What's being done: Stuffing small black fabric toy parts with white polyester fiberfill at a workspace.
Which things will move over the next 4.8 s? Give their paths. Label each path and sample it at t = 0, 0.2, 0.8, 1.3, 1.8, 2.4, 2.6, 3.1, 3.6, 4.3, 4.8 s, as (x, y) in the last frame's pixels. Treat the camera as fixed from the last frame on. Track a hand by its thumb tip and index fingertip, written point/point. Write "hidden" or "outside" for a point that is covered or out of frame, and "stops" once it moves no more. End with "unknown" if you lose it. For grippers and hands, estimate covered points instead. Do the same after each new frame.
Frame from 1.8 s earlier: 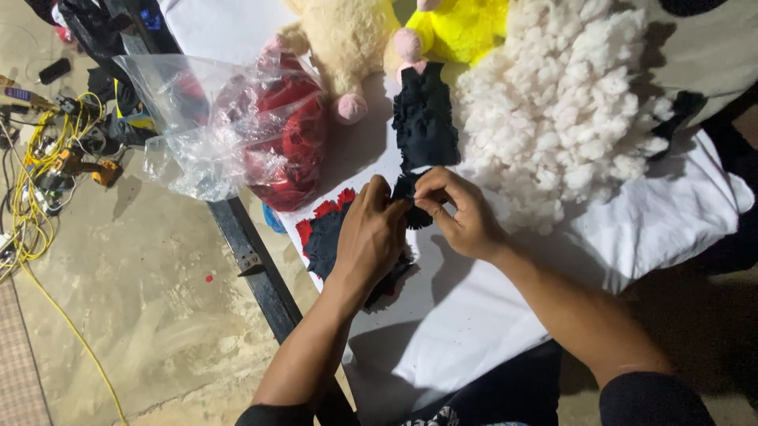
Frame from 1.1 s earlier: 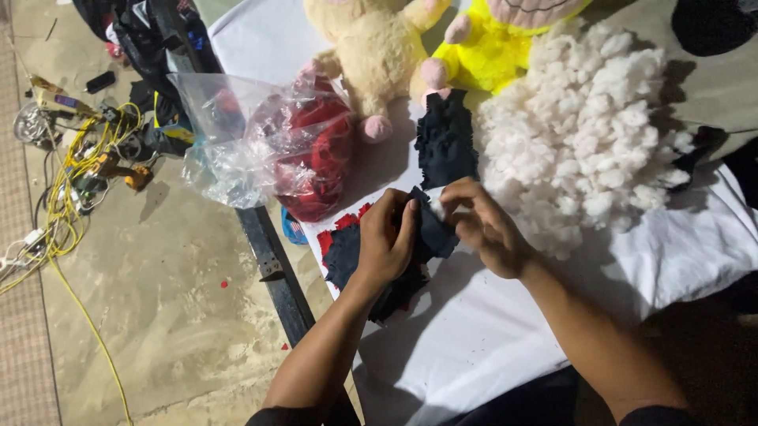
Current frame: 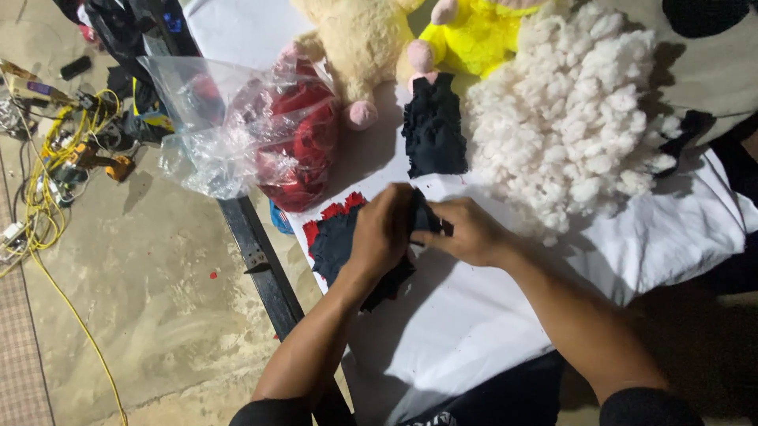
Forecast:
small black fabric toy part: (423, 215) (417, 211) (420, 229) (435, 181) (425, 199) (432, 224) (433, 228) (424, 217) (420, 222) (424, 225) (425, 226)
left hand: (404, 200)/(413, 201) (391, 192)/(402, 188) (412, 207)/(421, 209) (409, 192)/(406, 161) (402, 185)/(406, 174) (419, 207)/(415, 217) (419, 210)/(415, 219) (411, 193)/(414, 199) (406, 196)/(409, 198) (412, 202)/(413, 205) (413, 203)/(416, 207)
right hand: (412, 234)/(429, 229) (420, 234)/(411, 209) (434, 241)/(436, 258) (434, 198)/(441, 194) (430, 213)/(431, 188) (417, 246)/(428, 252) (422, 239)/(451, 250) (426, 240)/(424, 227) (431, 233)/(433, 241) (431, 243)/(440, 252) (424, 240)/(445, 249)

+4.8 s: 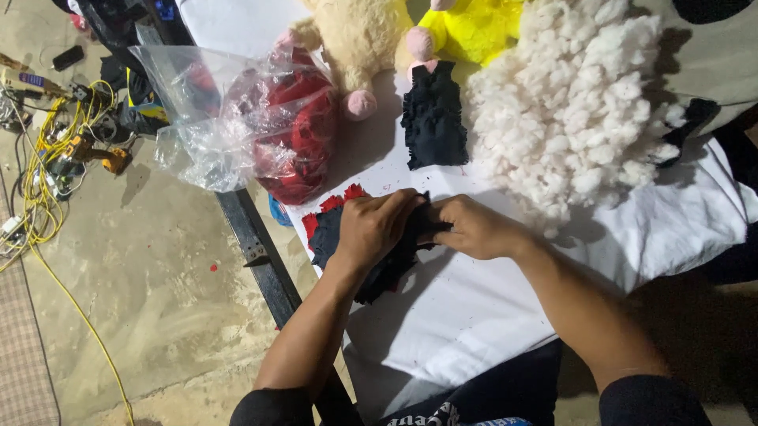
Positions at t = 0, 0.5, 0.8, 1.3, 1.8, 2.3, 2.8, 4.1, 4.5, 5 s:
small black fabric toy part: (424, 220) (421, 214) (423, 211) (428, 222) (431, 196) (421, 189) (423, 188) (413, 185) (411, 183) (395, 172)
handful of white fiberfill: hidden hidden hidden hidden hidden hidden hidden hidden (474, 174) (440, 236)
left hand: (412, 197)/(414, 201) (405, 190)/(408, 193) (399, 188)/(402, 190) (421, 200)/(422, 202) (429, 215)/(415, 165) (420, 207)/(420, 175) (414, 200)/(416, 170) (410, 202)/(407, 174) (408, 201)/(407, 172) (389, 190)/(382, 156)
right hand: (423, 235)/(444, 244) (432, 223)/(420, 219) (433, 217)/(417, 200) (439, 232)/(429, 235) (442, 202)/(431, 188) (459, 190)/(465, 182) (523, 141)/(544, 137) (521, 82)/(519, 78) (499, 172)/(494, 168) (448, 219)/(437, 193)

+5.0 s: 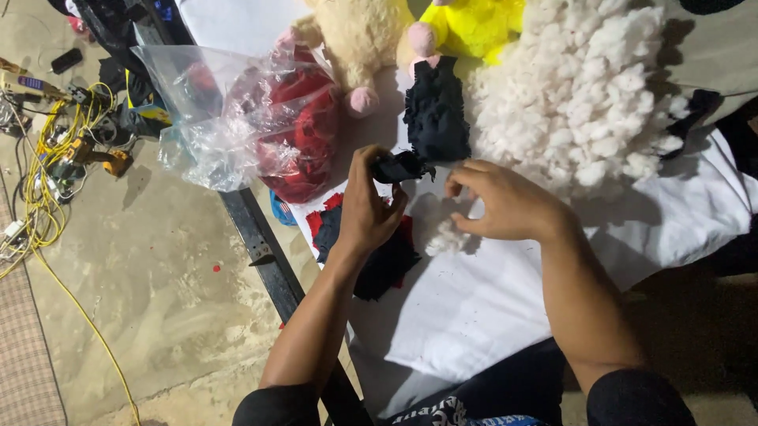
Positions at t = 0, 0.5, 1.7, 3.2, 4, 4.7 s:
small black fabric toy part: (400, 167) (400, 182) (407, 176) (426, 177) (429, 177) (407, 185)
left hand: (395, 185)/(387, 151) (386, 193)/(392, 154) (399, 201)/(401, 161) (404, 174)/(410, 152) (391, 181)/(411, 157) (406, 197)/(415, 144)
right hand: (455, 214)/(443, 188) (440, 205)/(442, 202) (448, 159)/(440, 158) (423, 197)/(447, 198) (432, 209)/(449, 223) (437, 209)/(424, 193)

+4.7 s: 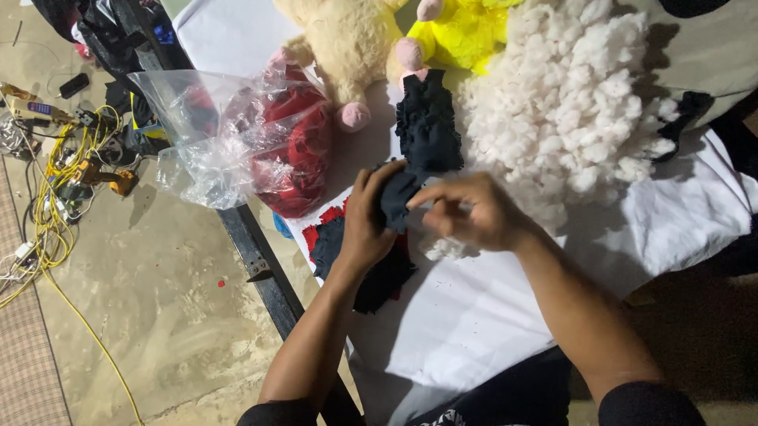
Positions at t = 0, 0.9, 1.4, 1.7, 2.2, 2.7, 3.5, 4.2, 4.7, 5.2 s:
small black fabric toy part: (398, 199) (381, 193) (396, 200) (393, 200) (405, 199) (415, 216) (424, 226) (409, 189) (382, 183) (388, 189)
handful of white fiberfill: (447, 245) (447, 245) (447, 245) (447, 245) (447, 245) (447, 245) (447, 245) (447, 245) (447, 245) (442, 218)
left hand: (398, 210)/(404, 158) (397, 201)/(383, 161) (392, 216)/(393, 169) (392, 217)/(395, 165) (384, 187)/(394, 179) (401, 205)/(412, 199) (412, 215)/(417, 216) (416, 220)/(389, 168) (398, 199)/(368, 158) (410, 208)/(388, 174)
right hand: (426, 222)/(414, 206) (442, 222)/(430, 193) (422, 202)/(430, 191) (403, 220)/(402, 205) (409, 202)/(410, 193) (412, 228)/(451, 237) (424, 247)/(445, 256) (436, 196)/(440, 202) (443, 189)/(441, 183) (448, 211)/(440, 194)

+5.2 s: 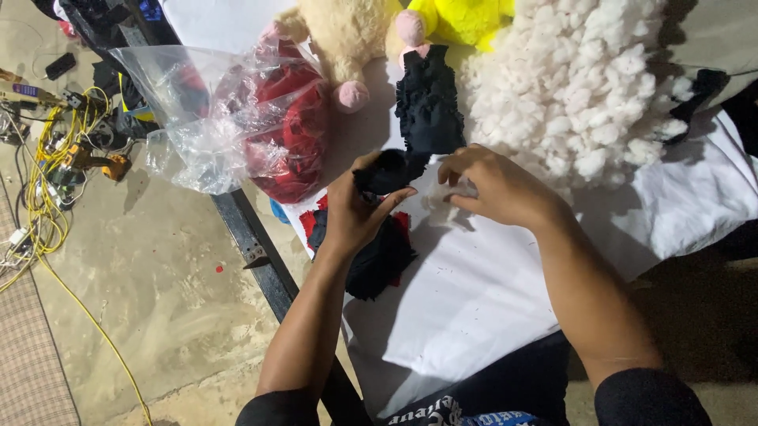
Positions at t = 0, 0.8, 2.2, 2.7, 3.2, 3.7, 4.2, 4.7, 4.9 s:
small black fabric toy part: (388, 173) (406, 183) (401, 180) (403, 183) (415, 192) (427, 211) (430, 216) (421, 211) (417, 217)
handful of white fiberfill: (448, 204) (439, 192) (418, 175) hidden hidden hidden hidden hidden hidden
left hand: (411, 193)/(388, 157) (404, 199)/(409, 167) (413, 196)/(404, 158) (410, 200)/(408, 161) (404, 194)/(417, 170) (415, 197)/(421, 195) (426, 205)/(432, 201) (408, 200)/(427, 166) (412, 206)/(431, 171)
right hand: (451, 196)/(442, 178) (434, 208)/(442, 182) (428, 193)/(434, 179) (416, 205)/(409, 181) (432, 200)/(420, 189) (422, 221)/(463, 231) (424, 236)/(457, 243) (420, 227)/(452, 229) (417, 233)/(450, 239)

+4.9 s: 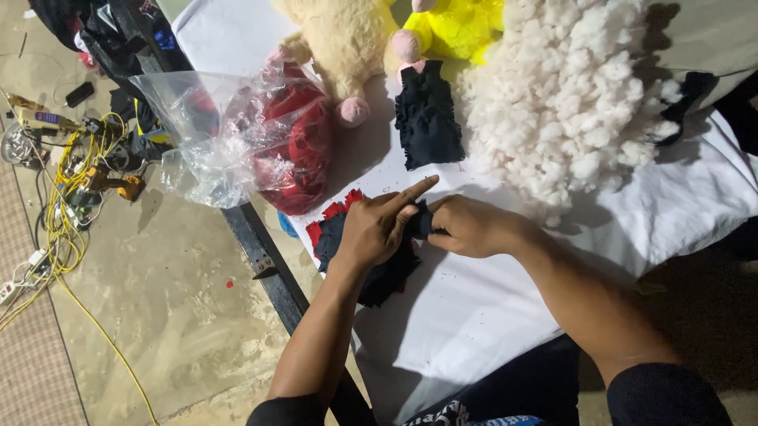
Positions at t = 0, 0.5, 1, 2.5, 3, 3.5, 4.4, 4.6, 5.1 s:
small black fabric toy part: (419, 221) (422, 218) (422, 215) (422, 219) (416, 187) (386, 188) (401, 196) stops
small white fiberfill tuft: hidden hidden hidden hidden hidden (439, 211) (434, 197) (433, 185) (430, 188)
left hand: (413, 210)/(431, 176) (403, 201)/(421, 169) (411, 203)/(430, 174) (402, 202)/(423, 189) (422, 215)/(404, 197) (399, 199)/(384, 162) (404, 209)/(405, 176) (399, 205)/(403, 178) (398, 211)/(404, 178)
right hand: (421, 237)/(452, 243) (403, 244)/(442, 240) (404, 242)/(441, 235) (420, 240)/(446, 247) (441, 188)/(428, 187) (448, 218)/(449, 203) (453, 198)/(443, 195) (445, 183)/(445, 166) (437, 187)/(444, 176)

